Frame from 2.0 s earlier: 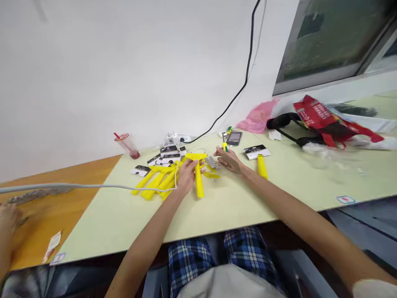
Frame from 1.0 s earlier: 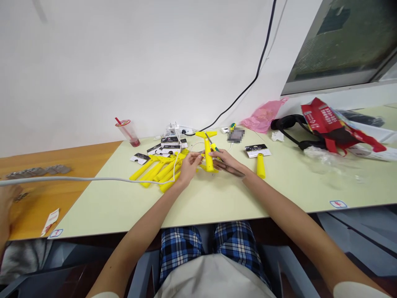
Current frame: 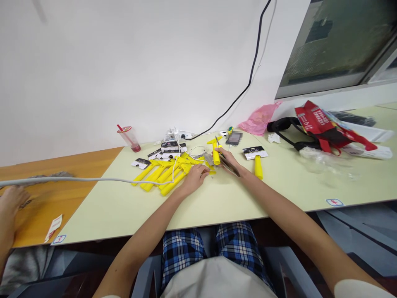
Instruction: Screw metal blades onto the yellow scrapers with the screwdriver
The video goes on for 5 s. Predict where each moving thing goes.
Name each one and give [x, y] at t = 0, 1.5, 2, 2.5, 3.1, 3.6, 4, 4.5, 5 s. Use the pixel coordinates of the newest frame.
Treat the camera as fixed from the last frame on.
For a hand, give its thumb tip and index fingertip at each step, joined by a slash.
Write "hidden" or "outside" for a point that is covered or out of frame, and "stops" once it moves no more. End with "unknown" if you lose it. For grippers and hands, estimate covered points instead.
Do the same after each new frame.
yellow T-shaped scraper: [216, 152] [216, 152] [215, 153] [215, 153] [214, 152] [213, 154] [206, 158] [206, 165] [206, 167]
green and yellow screwdriver: [220, 147] [219, 147] [219, 148] [218, 148] [218, 147] [216, 148] [209, 153] [208, 160] [207, 161]
small yellow clamp plate: [212, 171] [212, 171] [212, 171] [213, 173] [210, 167] [187, 153] [172, 154] [173, 155] [183, 160]
left hand: [208, 172]/[209, 173] [206, 172]/[205, 172] [207, 172]/[205, 171] [213, 176]/[212, 173] [207, 170]/[208, 171] [190, 156]/[188, 153] [178, 151]/[184, 152] [179, 148]/[178, 152] [188, 153]/[186, 156]
right hand: [213, 147]/[212, 153] [213, 147]/[213, 154] [214, 147]/[213, 154] [213, 148]/[212, 155] [213, 149]/[210, 153] [213, 152]/[207, 154] [205, 158]/[204, 162] [204, 164]/[201, 165] [205, 166]/[202, 168]

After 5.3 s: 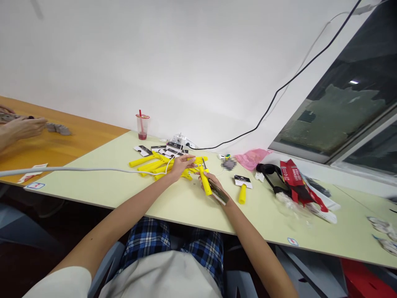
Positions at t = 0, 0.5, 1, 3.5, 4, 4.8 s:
yellow T-shaped scraper: [204, 178] [206, 181] [206, 186] [213, 177] [214, 178] [214, 181]
green and yellow screwdriver: [206, 171] [210, 169] [215, 170] [228, 166] [228, 167] [227, 169]
small yellow clamp plate: [198, 160] [202, 164] [201, 170] hidden hidden hidden
left hand: [198, 159]/[195, 157] [202, 164]/[199, 162] [205, 168]/[200, 167] unknown
right hand: [203, 172]/[199, 175] [205, 168]/[205, 173] [205, 168]/[212, 173] [216, 163]/[223, 168] stops

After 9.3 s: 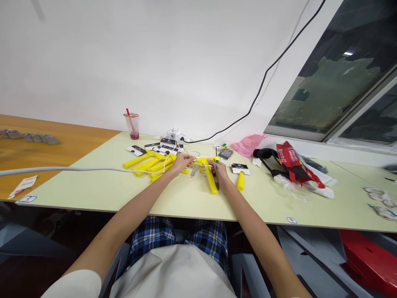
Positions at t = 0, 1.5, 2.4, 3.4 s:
right hand: [206, 158]/[213, 165] [204, 159]/[212, 165] [203, 161]/[210, 166] [200, 164]/[209, 169]

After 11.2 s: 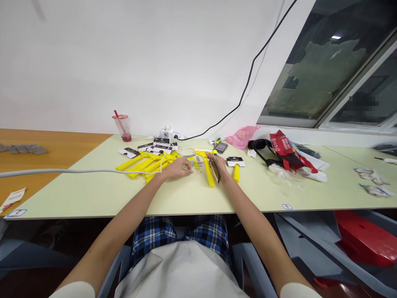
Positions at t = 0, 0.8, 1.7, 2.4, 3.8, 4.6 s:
thin metal blade: [202, 150] [196, 156] [203, 151] [202, 153] [198, 155] [197, 156]
left hand: [193, 171]/[190, 172] [188, 172]/[189, 173] [183, 164]/[187, 163] [184, 166]/[189, 167] stops
right hand: [205, 152]/[211, 157] [198, 156]/[206, 160] [206, 151]/[213, 157] [203, 153]/[210, 158] [199, 155]/[208, 160] [198, 156]/[206, 160]

